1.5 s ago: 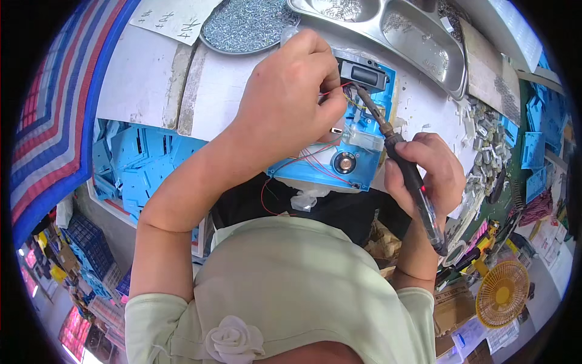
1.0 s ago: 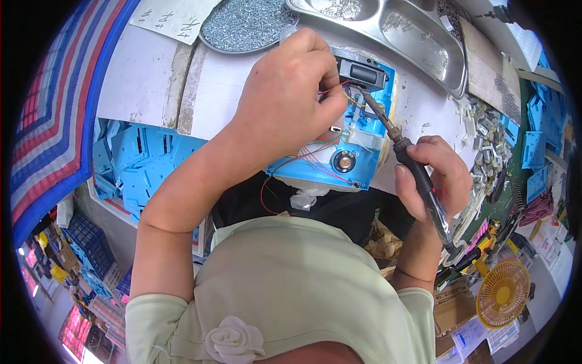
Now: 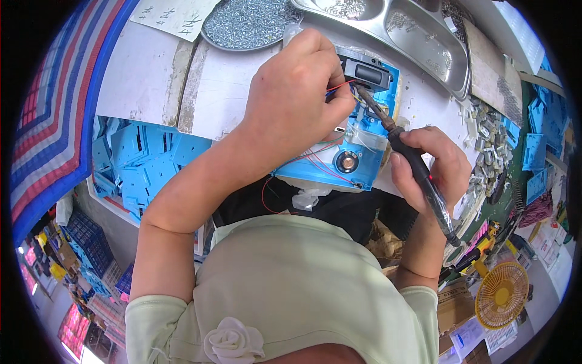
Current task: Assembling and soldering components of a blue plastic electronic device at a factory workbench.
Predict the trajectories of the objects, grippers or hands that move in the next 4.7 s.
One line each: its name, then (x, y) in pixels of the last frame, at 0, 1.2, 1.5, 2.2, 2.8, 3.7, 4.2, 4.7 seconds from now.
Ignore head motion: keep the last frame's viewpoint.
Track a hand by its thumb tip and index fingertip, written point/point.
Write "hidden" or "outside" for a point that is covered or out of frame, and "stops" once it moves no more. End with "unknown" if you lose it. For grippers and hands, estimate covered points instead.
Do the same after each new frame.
black soldering iron: (414, 162) (441, 185) (455, 189) (466, 147) (442, 218) (423, 214) (436, 214) (432, 213)
left hand: (336, 87)/(329, 84) (335, 86)/(328, 83) (354, 145)/(359, 129) (355, 125)/(355, 118) (338, 145)/(343, 141) (336, 146)/(342, 139) (334, 147)/(339, 140) (336, 150)/(340, 144)
right hand: (390, 153)/(406, 136) (413, 170)/(434, 157) (425, 176)/(448, 167) (378, 123)/(410, 83) (420, 211)/(426, 191) (396, 204)/(401, 189) (412, 207)/(419, 190) (406, 208)/(413, 190)

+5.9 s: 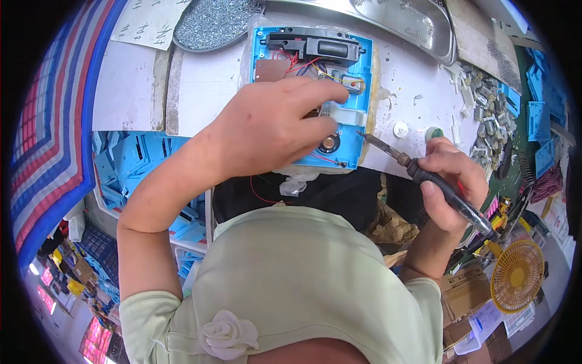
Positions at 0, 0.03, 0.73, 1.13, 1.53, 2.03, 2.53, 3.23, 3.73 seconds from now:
black soldering iron: (433, 181) (433, 181) (511, 243) (525, 210) (530, 197) stops
left hand: (313, 139)/(324, 129) (314, 143)/(327, 132) (266, 129)/(270, 106) (247, 119)/(241, 108) (292, 111)/(295, 100) (327, 102)/(342, 86) (326, 100)/(339, 85) (329, 101)/(342, 85) (326, 81)/(333, 66)
right hand: (421, 186)/(425, 158) (422, 186)/(426, 158) (515, 240)/(518, 237) (531, 200)/(529, 201) (401, 109)/(413, 107) (375, 89)/(386, 95) (361, 89)/(377, 92) (365, 88)/(377, 92) (355, 90)/(368, 89)

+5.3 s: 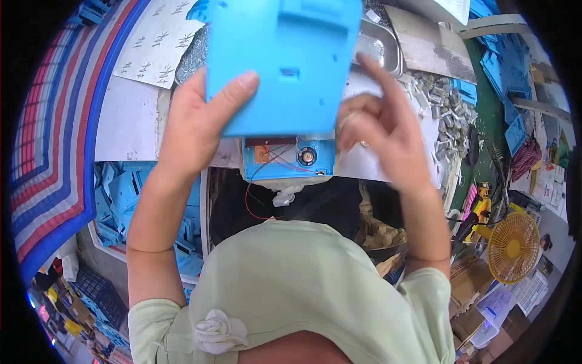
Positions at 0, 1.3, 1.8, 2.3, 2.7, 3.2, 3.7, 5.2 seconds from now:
blue plastic cover panel: (280, 62) (232, 76) (301, 120) (292, 121) (288, 122) (290, 123) (295, 123) (284, 119)
left hand: (262, 80)/(265, 68) (183, 89)/(188, 66) (278, 137)/(254, 82) (263, 139)/(247, 92) (256, 146)/(243, 112) (269, 183)/(251, 119) (227, 145)/(230, 115) (227, 98)/(224, 103)
right hand: (360, 113)/(367, 60) (330, 98)/(341, 85) (342, 148)/(359, 116) (331, 157)/(340, 120) (325, 157)/(329, 118) (331, 158)/(329, 116) (337, 156)/(336, 121) (341, 71)/(341, 68)

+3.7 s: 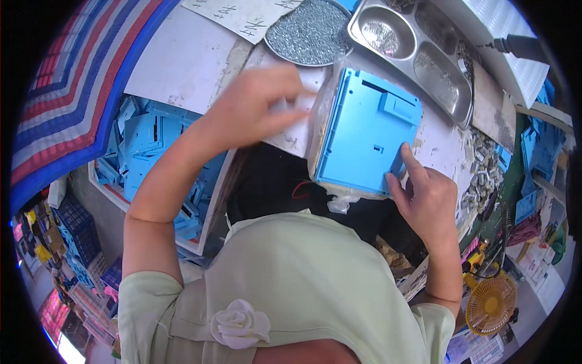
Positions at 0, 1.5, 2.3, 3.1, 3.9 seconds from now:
left hand: (301, 130)/(313, 100) (322, 84)/(312, 86) (339, 73)/(314, 72) (298, 21)/(296, 15) (375, 186)/(371, 188)
right hand: (394, 177)/(404, 147) (424, 104)/(425, 102) (420, 99)/(419, 93) (395, 146)/(404, 142) (385, 194)/(399, 185)

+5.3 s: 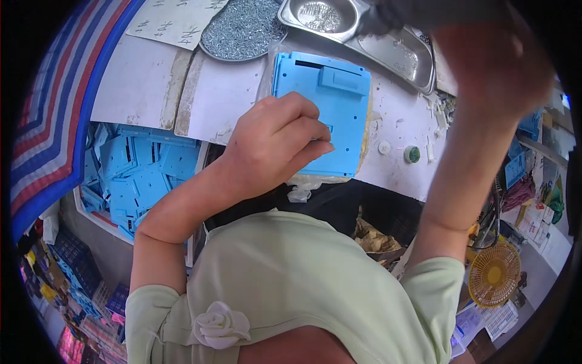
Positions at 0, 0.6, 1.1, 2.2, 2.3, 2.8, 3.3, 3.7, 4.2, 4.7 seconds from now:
gray electric screwdriver: hidden (468, 79) (490, 140) (460, 215) (459, 217) (456, 212) (459, 123) (434, 77) (475, 55) (492, 54)
left hand: (318, 146)/(322, 137) (313, 151)/(313, 137) (247, 27)/(241, 21) (305, 135)/(301, 128) (316, 147)/(311, 140) (319, 149)/(308, 143) (319, 149)/(319, 141) (320, 150)/(325, 138) stops

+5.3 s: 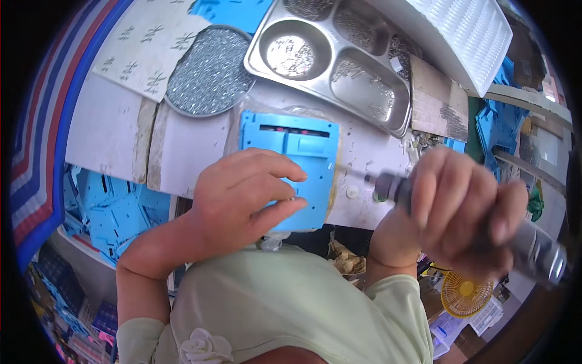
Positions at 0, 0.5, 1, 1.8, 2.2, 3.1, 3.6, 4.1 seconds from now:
gray electric screwdriver: (477, 223) (472, 233) (481, 181) (456, 160) (387, 279) (347, 105) (326, 138) (329, 304)
left hand: (297, 205)/(289, 197) (315, 204)/(310, 201) (283, 196)/(285, 187) (277, 192)/(278, 188) (269, 191)/(268, 187) (269, 195)/(258, 198) (268, 192)/(261, 190) (256, 189)/(249, 184)
right hand: (494, 269)/(492, 227) (477, 297)/(480, 254) (482, 216)/(477, 170) (434, 192)/(428, 142) (396, 358)/(378, 287) (262, 78)/(263, 82) (252, 145)/(258, 125) (357, 344)/(299, 272)

